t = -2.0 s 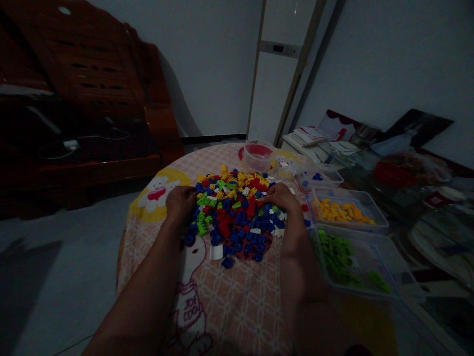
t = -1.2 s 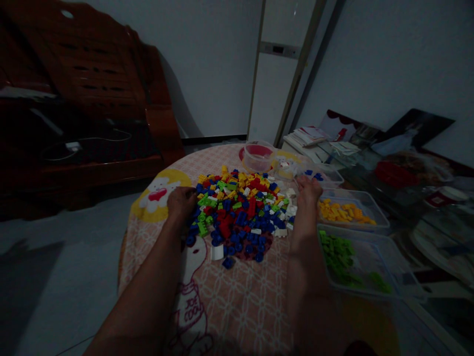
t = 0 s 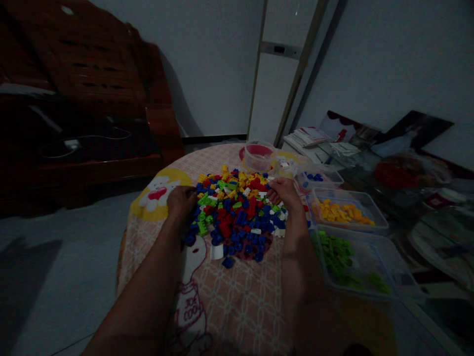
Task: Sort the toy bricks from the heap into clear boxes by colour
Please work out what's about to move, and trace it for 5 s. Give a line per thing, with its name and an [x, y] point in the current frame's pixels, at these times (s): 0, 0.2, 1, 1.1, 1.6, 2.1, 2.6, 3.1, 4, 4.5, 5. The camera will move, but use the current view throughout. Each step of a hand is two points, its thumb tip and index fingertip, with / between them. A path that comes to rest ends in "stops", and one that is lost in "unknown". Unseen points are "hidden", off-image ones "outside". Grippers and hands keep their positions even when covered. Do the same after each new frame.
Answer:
small blue toy brick: [271, 180] [278, 179] [300, 173] [307, 172] hidden hidden hidden hidden hidden hidden hidden
right hand: [265, 185]/[269, 189] [272, 181]/[275, 184] [293, 179]/[301, 177] [298, 177]/[307, 177] [275, 198]/[280, 196] [268, 210]/[269, 209] [260, 203]/[261, 205] [256, 201]/[257, 201] [252, 206]/[251, 203] [258, 196]/[253, 195] [278, 190]/[279, 188]

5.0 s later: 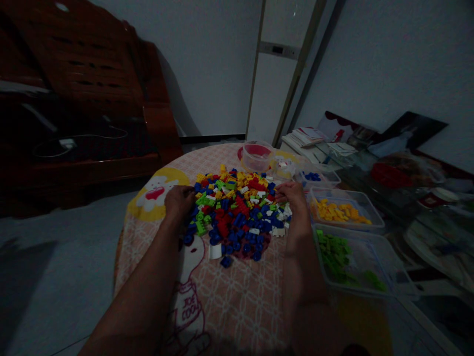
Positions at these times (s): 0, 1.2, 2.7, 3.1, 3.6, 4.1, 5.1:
small blue toy brick: hidden [278, 187] [278, 187] [281, 184] [302, 174] hidden hidden
right hand: [276, 190]/[277, 188] [278, 182]/[279, 183] [280, 192]/[277, 189] [279, 188]/[278, 182] [297, 174]/[303, 170] [262, 211]/[270, 210] [284, 183]/[289, 181]

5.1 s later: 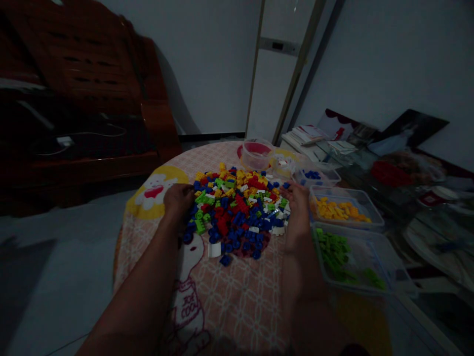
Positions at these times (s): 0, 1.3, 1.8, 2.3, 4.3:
right hand: [284, 182]/[288, 179] [297, 209]/[292, 209] [297, 220]/[294, 203] [290, 211]/[284, 195] unknown

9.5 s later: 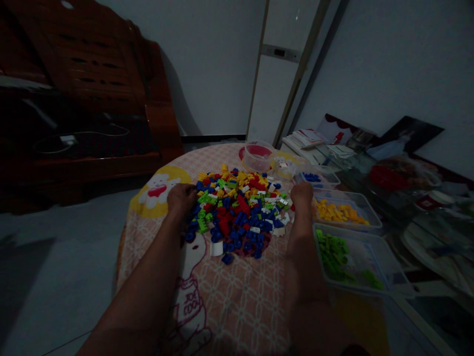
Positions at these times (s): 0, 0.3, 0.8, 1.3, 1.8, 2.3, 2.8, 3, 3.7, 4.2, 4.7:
small blue toy brick: hidden hidden hidden hidden hidden [281, 191] [289, 187] [300, 179] hidden hidden hidden
right hand: [295, 185]/[295, 181] [299, 180]/[301, 172] [283, 205]/[283, 206] [273, 207]/[277, 210] [274, 208]/[278, 209] [281, 192]/[279, 187] [293, 185]/[295, 185] [303, 182]/[305, 180] [285, 199]/[284, 199] [278, 213]/[279, 213] [277, 206]/[279, 205]

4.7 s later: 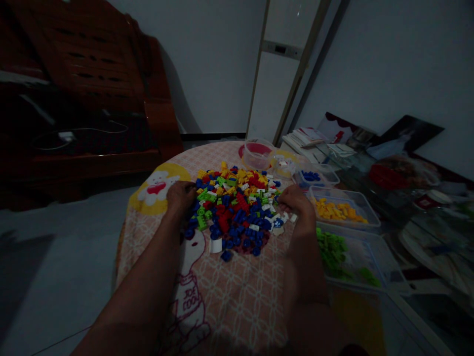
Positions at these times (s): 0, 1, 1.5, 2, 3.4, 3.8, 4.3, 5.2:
small blue toy brick: hidden [290, 181] [303, 175] hidden hidden hidden hidden hidden
small blue toy brick: hidden hidden hidden hidden hidden [278, 184] [295, 174] hidden
right hand: [276, 204]/[278, 203] [286, 183]/[289, 179] [299, 175]/[305, 175] [294, 179]/[299, 177] [267, 191]/[267, 190] [275, 194]/[275, 192] [296, 179]/[301, 177] [263, 207]/[258, 206]

